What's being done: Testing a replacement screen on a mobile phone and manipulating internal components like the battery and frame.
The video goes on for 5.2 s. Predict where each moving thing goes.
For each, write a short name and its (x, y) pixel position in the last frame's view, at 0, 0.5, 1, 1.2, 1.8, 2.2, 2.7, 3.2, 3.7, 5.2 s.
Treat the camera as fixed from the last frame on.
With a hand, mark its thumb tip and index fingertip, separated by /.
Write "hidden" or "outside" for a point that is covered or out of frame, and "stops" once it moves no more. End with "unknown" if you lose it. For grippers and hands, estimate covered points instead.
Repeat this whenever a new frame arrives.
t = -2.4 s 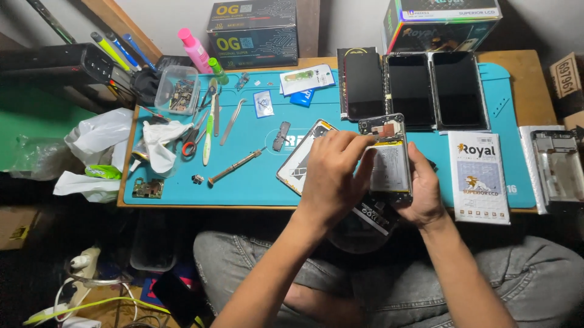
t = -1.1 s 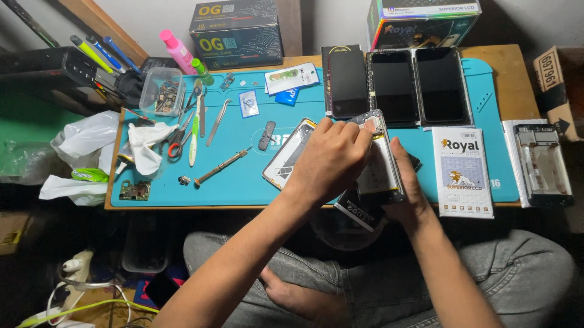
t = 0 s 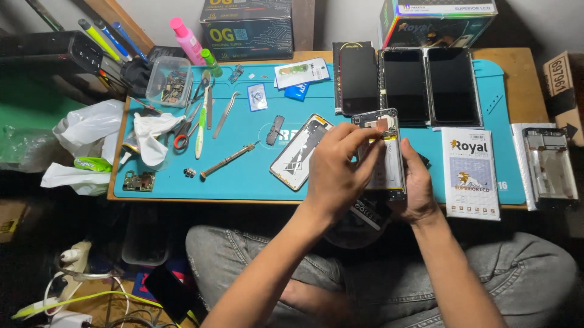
opened phone frame: (381, 155) (380, 153) (382, 155) (381, 156) (380, 156) (381, 155) (381, 156) (381, 153) (381, 156) (411, 168)
silver phone battery with yellow edges: (384, 165) (383, 165) (383, 166) (380, 167) (381, 167) (382, 165) (383, 166) (385, 165) (378, 169) (347, 206)
left hand: (380, 142)/(379, 135) (380, 139)/(383, 134) (381, 141)/(382, 136) (377, 143)/(376, 136) (375, 142)/(378, 136) (374, 145)/(373, 135) (380, 149)/(379, 141) (373, 151)/(374, 146) (372, 157)/(369, 144) (355, 205)/(344, 184)
right hand: (410, 139)/(375, 141) (409, 139)/(377, 140) (404, 138)/(374, 140) (404, 139)/(376, 142) (402, 140)/(373, 142) (408, 138)/(375, 142) (408, 139)/(375, 145) (411, 138)/(375, 142) (407, 137)/(372, 145) (443, 148)/(421, 144)

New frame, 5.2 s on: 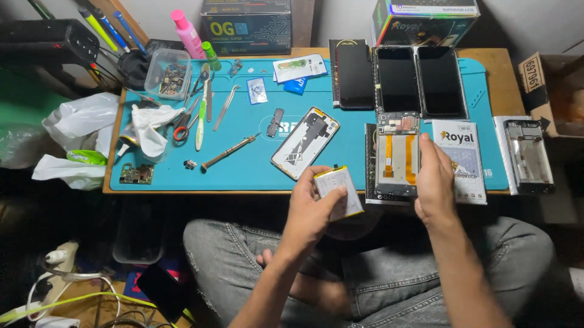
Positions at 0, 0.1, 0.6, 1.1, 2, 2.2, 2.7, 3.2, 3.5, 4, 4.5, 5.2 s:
opened phone frame: (398, 157) (397, 159) (374, 169) stops
silver phone battery with yellow edges: (339, 193) (330, 193) (319, 202) (292, 207) (283, 205) (288, 209) (288, 213) (289, 207) (287, 204) (289, 200) (289, 203) (292, 204)
left hand: (347, 192)/(335, 172) (341, 194)/(327, 169) (315, 192)/(312, 184) (285, 196)/(284, 192) (277, 200)/(277, 194) (281, 202)/(280, 195) (280, 199)/(282, 195) (274, 193)/(276, 190) (279, 187)/(280, 188) (283, 188)/(280, 185) (289, 192)/(285, 189) (279, 192)/(279, 193)
right hand: (428, 137)/(406, 134) (420, 139)/(412, 134) (346, 177)/(343, 172) (298, 194)/(295, 190) (293, 199)/(293, 184) (298, 189)/(296, 186) (296, 188)/(295, 190) (296, 203)/(296, 193) (296, 199)/(296, 189) (301, 192)/(301, 184) stops

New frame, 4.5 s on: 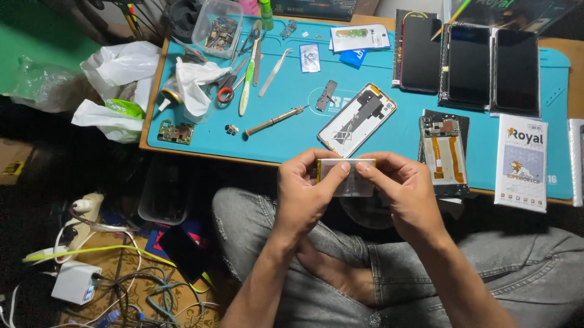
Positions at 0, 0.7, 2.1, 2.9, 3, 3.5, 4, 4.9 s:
silver phone battery with yellow edges: (347, 178) (348, 180) (165, 264) (153, 268) (154, 267) (155, 268) (167, 263) (260, 217)
blue battery charging board with cable: hidden hidden outside outside outside outside outside (192, 236)
left hand: (351, 166)/(347, 162) (340, 164)/(340, 166) (142, 263)/(160, 260) (90, 323)/outside (94, 322)/outside outside outside (256, 215)/(250, 201)
right hand: (359, 168)/(357, 160) (359, 167)/(357, 164) (151, 240)/(152, 241) (136, 271)/(134, 262) (137, 270)/(135, 261) (139, 270)/(134, 262) (158, 260)/(152, 265) (266, 251)/(259, 192)

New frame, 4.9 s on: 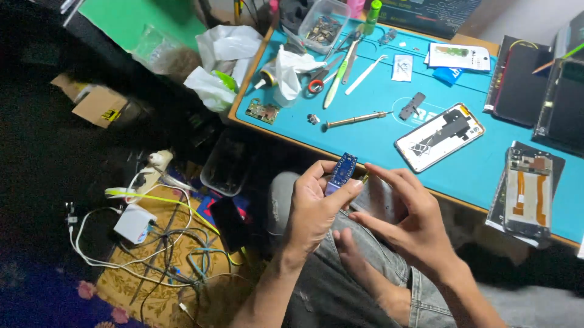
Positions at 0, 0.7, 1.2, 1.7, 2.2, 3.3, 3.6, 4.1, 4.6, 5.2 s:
silver phone battery with yellow edges: (358, 190) (368, 197) (343, 204) (276, 175) (279, 175) (282, 174) (283, 175) (284, 176) stops
blue battery charging board with cable: (342, 173) (340, 162) (363, 168) (311, 175) (305, 174) (303, 180) (302, 181) (302, 182) stops
left hand: (355, 187)/(348, 173) (361, 184)/(352, 173) (333, 185)/(339, 189) (283, 180)/(272, 169) (285, 178)/(273, 168) (290, 179)/(277, 171) (291, 180)/(279, 172) stops
right hand: (355, 223)/(363, 166) (384, 192)/(388, 178) (354, 171)/(346, 170) (318, 175)/(314, 166) (316, 174)/(312, 167) (324, 176)/(311, 164) (322, 175)/(310, 164) (319, 174)/(308, 165) (320, 174)/(310, 171) (320, 175)/(313, 170)

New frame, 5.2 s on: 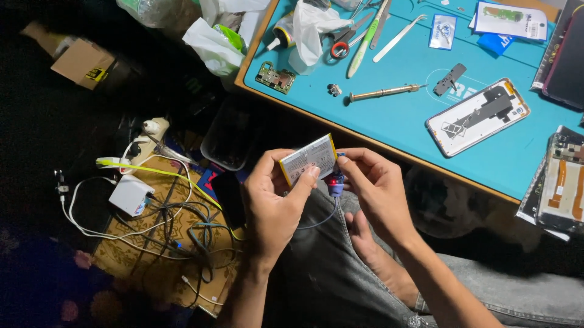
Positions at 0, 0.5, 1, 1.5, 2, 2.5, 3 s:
silver phone battery with yellow edges: (308, 161) (277, 173) (245, 171) (200, 98) (179, 212) (190, 218) (205, 178)
blue battery charging board with cable: (338, 176) (308, 184) (274, 184) (225, 135) (190, 230) (202, 236) (222, 194)
left hand: (317, 168)/(305, 159) (275, 178)/(270, 173) (239, 211)/(254, 194) (157, 281)/(171, 265) (54, 310)/(57, 298) (119, 233)/(127, 227) (119, 214)/(126, 208)
right hand: (343, 159)/(335, 152) (308, 165)/(303, 165) (260, 171)/(264, 156) (218, 121)/(223, 109) (184, 219)/(189, 216) (197, 228)/(204, 221) (215, 183)/(221, 176)

